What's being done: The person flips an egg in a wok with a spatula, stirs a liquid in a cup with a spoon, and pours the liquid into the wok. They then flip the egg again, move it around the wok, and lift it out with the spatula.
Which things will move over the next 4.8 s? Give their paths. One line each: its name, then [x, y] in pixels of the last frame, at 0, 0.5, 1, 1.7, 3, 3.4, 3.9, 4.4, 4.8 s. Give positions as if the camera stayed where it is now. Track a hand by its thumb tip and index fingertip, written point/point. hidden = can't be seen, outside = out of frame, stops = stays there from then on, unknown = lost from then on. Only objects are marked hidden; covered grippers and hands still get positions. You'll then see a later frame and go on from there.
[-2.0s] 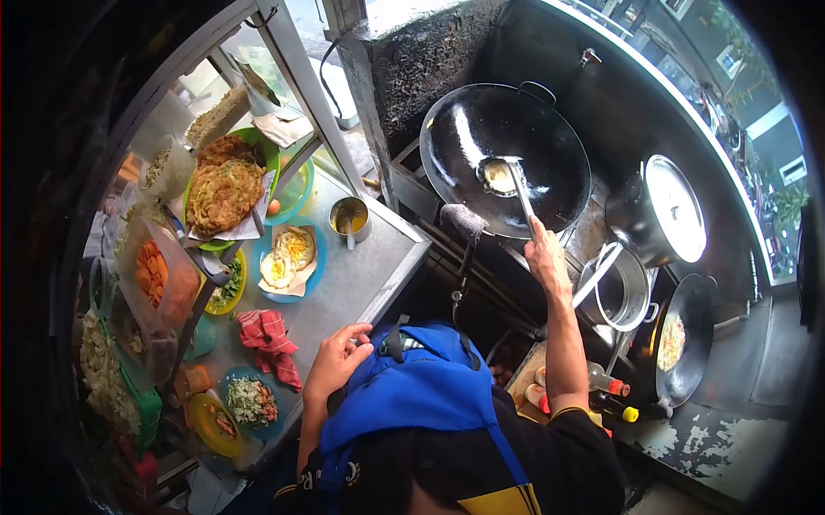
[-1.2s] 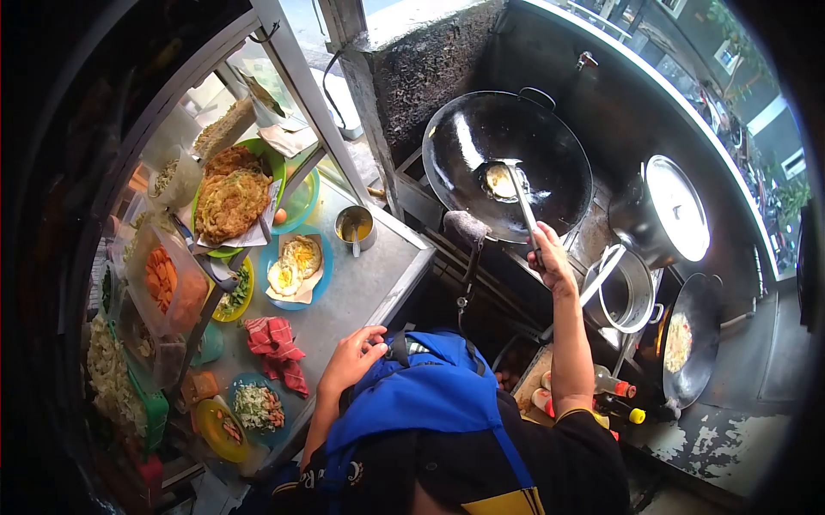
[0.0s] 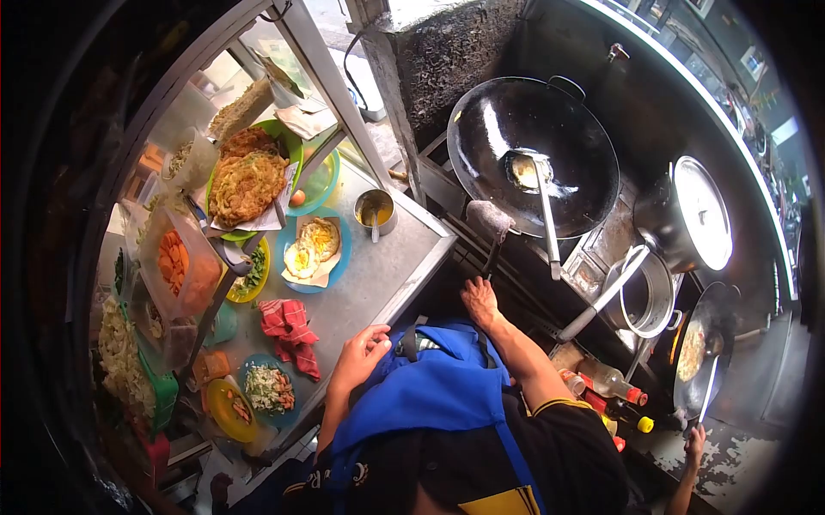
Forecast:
left hand: [389, 345]/[387, 329] [388, 343]/[387, 327] [395, 348]/[392, 331] [400, 354]/[398, 336] [384, 344]/[385, 329] [379, 345]/[381, 328] [372, 340]/[374, 324] stops

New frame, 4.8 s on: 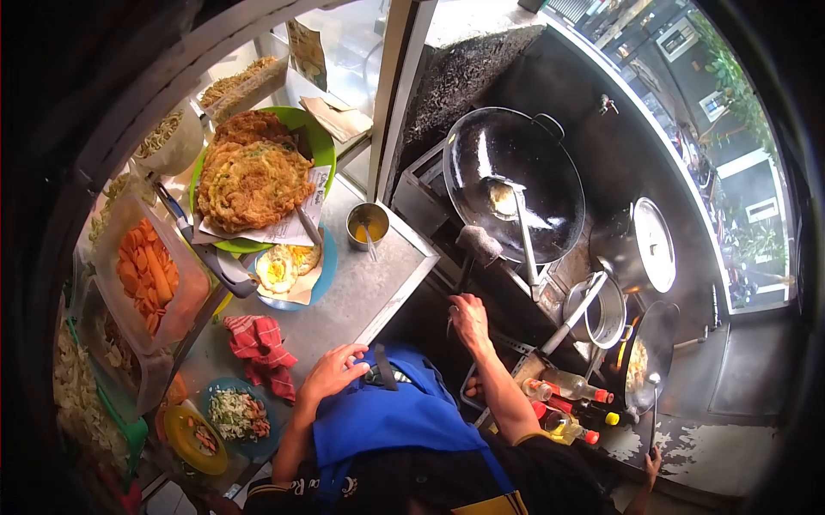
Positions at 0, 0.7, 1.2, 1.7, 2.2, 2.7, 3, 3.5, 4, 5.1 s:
long metal spatula: [526, 236] [528, 216] [527, 233] [544, 227] [544, 241] [540, 234] [531, 218] [538, 229] [537, 229] [542, 197]
fried egg: [503, 198] [503, 198] [505, 198] [503, 198] [508, 194] [508, 194] [512, 193] [515, 196] [511, 186] [521, 177]
left hand: [367, 368]/[366, 350] [380, 353]/[379, 336] [371, 352]/[371, 335] [367, 353]/[367, 336] [368, 351]/[368, 334] [368, 351]/[368, 334] [372, 351]/[372, 334] [370, 351]/[371, 335] [367, 351]/[368, 335] [365, 349]/[365, 333]
right hand: [457, 308]/[457, 301] [543, 240]/[530, 242] [544, 267]/[549, 250] [564, 262]/[568, 246] [588, 257]/[583, 242] [583, 248]/[578, 234] [564, 237]/[561, 223] [579, 249]/[574, 232] [573, 249]/[570, 234] [575, 216]/[572, 201]

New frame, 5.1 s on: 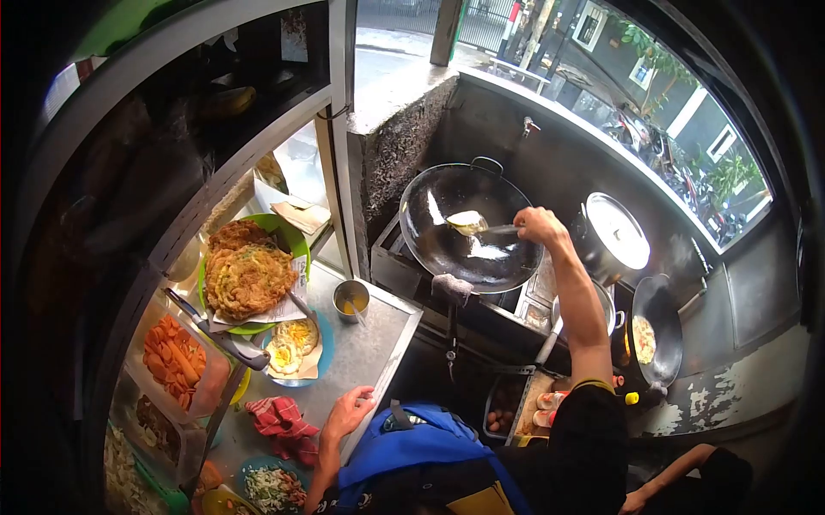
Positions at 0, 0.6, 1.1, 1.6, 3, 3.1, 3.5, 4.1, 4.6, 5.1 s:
long metal spatula: [494, 230] [517, 241] [507, 259] [507, 250] [516, 251] [510, 251] [501, 249] [504, 264] [501, 261] [491, 251]
fried egg: [465, 220] [469, 244] [473, 241] [471, 235] [471, 235] [471, 236] [462, 227] stops
left hand: [374, 403]/[371, 390] [379, 404]/[378, 391] [385, 402]/[384, 391] [382, 403]/[381, 391] [429, 379]/[432, 372] [433, 377]/[435, 370] [437, 377]/[436, 369] [455, 366]/[445, 355] [454, 361]/[444, 357] [448, 367]/[436, 354]
right hand: [523, 235]/[517, 224] [546, 244]/[540, 229] [544, 260]/[535, 247] [536, 247]/[527, 242] [538, 251]/[532, 245] [537, 253]/[531, 249] [534, 254]/[530, 252] [535, 270]/[533, 259] [533, 264]/[527, 253] [514, 262]/[513, 253]

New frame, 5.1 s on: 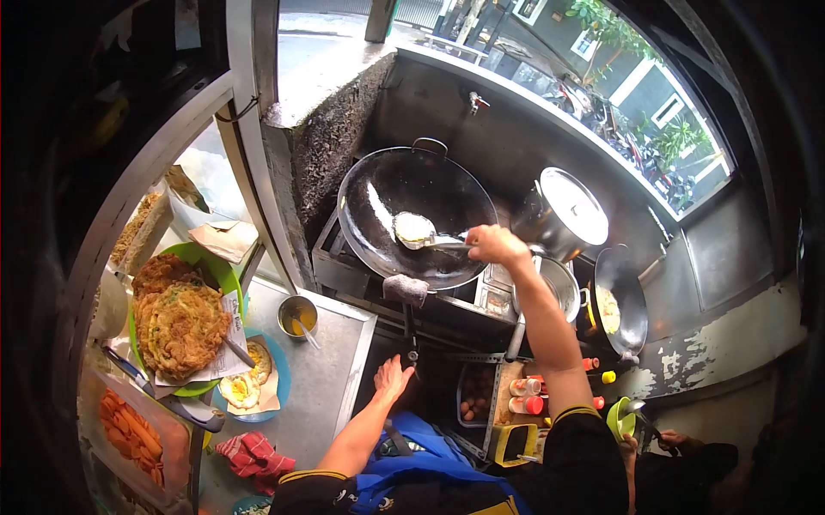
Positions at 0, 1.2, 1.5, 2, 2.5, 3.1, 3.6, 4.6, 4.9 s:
long metal spatula: [445, 245] [459, 237] [452, 204] [450, 229] [442, 251] [443, 263] stops
fried egg: [412, 228] [423, 228] [404, 201] [414, 233] stops
steel cup: [298, 317] [298, 317] [298, 317] [298, 317] [298, 317] [298, 317] [298, 317] [405, 367] [459, 393]
metal spoon: [308, 335] [308, 335] [308, 335] [308, 335] [308, 335] [308, 335] [309, 318] [408, 388] [440, 406]
left hand: [413, 369]/[398, 357] [398, 396]/[390, 382] [399, 401]/[394, 387] [417, 367]/[404, 354] [419, 358]/[409, 353] [409, 365]/[401, 355] [318, 345]/[277, 336] [427, 393]/[394, 348] [474, 417]/[472, 378]
right hand: [473, 256]/[470, 245] [493, 243]/[487, 230] [487, 215]/[481, 202] [476, 247]/[469, 245] [462, 284]/[460, 280] [368, 341]/[362, 326] [305, 317]/[305, 315] [442, 417]/[428, 391] [559, 427]/[557, 424]

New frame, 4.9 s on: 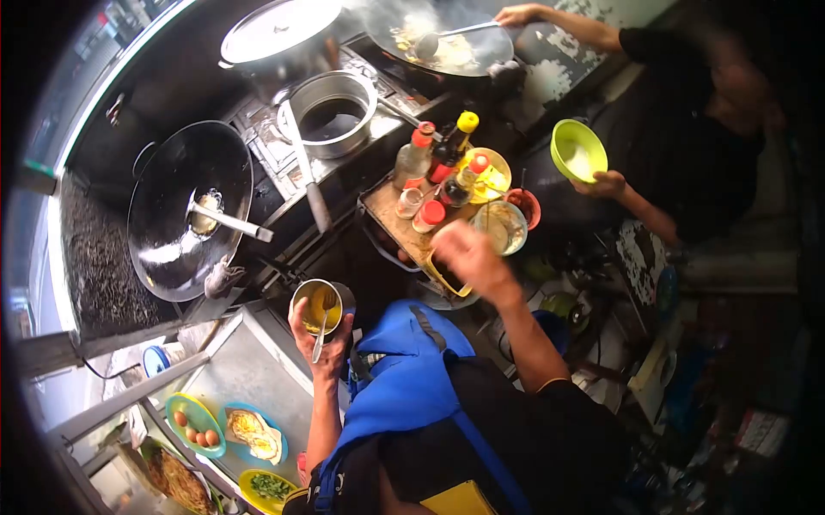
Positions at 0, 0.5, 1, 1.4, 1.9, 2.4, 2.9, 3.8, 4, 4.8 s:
steel cup: [321, 309] [371, 284] [418, 264] [444, 255] [470, 247] [454, 255] [380, 309] [271, 449] [272, 459] outside
metal spoon: [320, 337] [353, 319] [400, 299] hidden hidden hidden [430, 326] hidden hidden outside
left hand: [350, 318]/[301, 300] [401, 306]/[377, 291] [445, 292]/[434, 275] [466, 279]/[443, 264] [489, 273]/[466, 255] [475, 279]/[448, 266] [403, 337]/[370, 316] [291, 445]/[251, 477] [292, 453]/[258, 493] outside
right hand: [437, 250]/[437, 245] [503, 220]/[504, 217] [523, 226]/[518, 226] [559, 235]/[548, 233] [570, 239]/[556, 237] [562, 237]/[553, 232] [377, 352]/[367, 344] [240, 465]/[238, 464] [263, 480]/[256, 488] outside

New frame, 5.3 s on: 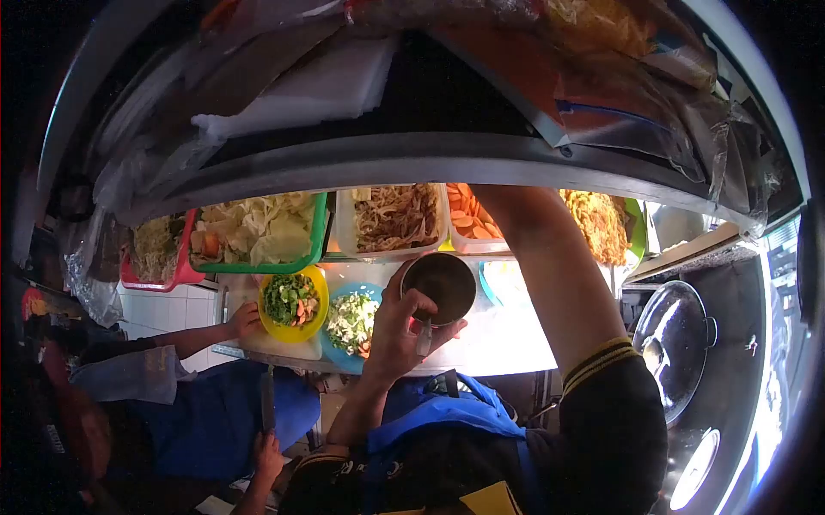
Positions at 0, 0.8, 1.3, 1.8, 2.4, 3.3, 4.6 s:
long metal spatula: [655, 362] [655, 362] [655, 362] [655, 362] [655, 362] [655, 362] [651, 387]
steel cup: [437, 290] [557, 344] [609, 409] [605, 411] [622, 397] [626, 372] [608, 357]
metal spoon: [424, 335] hidden hidden hidden hidden [607, 388] [596, 378]
left hand: [462, 323]/[433, 305] [549, 379]/[535, 346] [589, 434]/[600, 405] [583, 432]/[604, 403] [600, 424]/[631, 392] [611, 395]/[636, 353] [598, 383]/[615, 343]
right hand: [408, 55]/[420, 54] [569, 349]/[558, 340] [628, 418]/[625, 415] [621, 414]/[622, 411] [624, 413]/[629, 405] [646, 408]/[657, 400] [656, 417]/[661, 406]

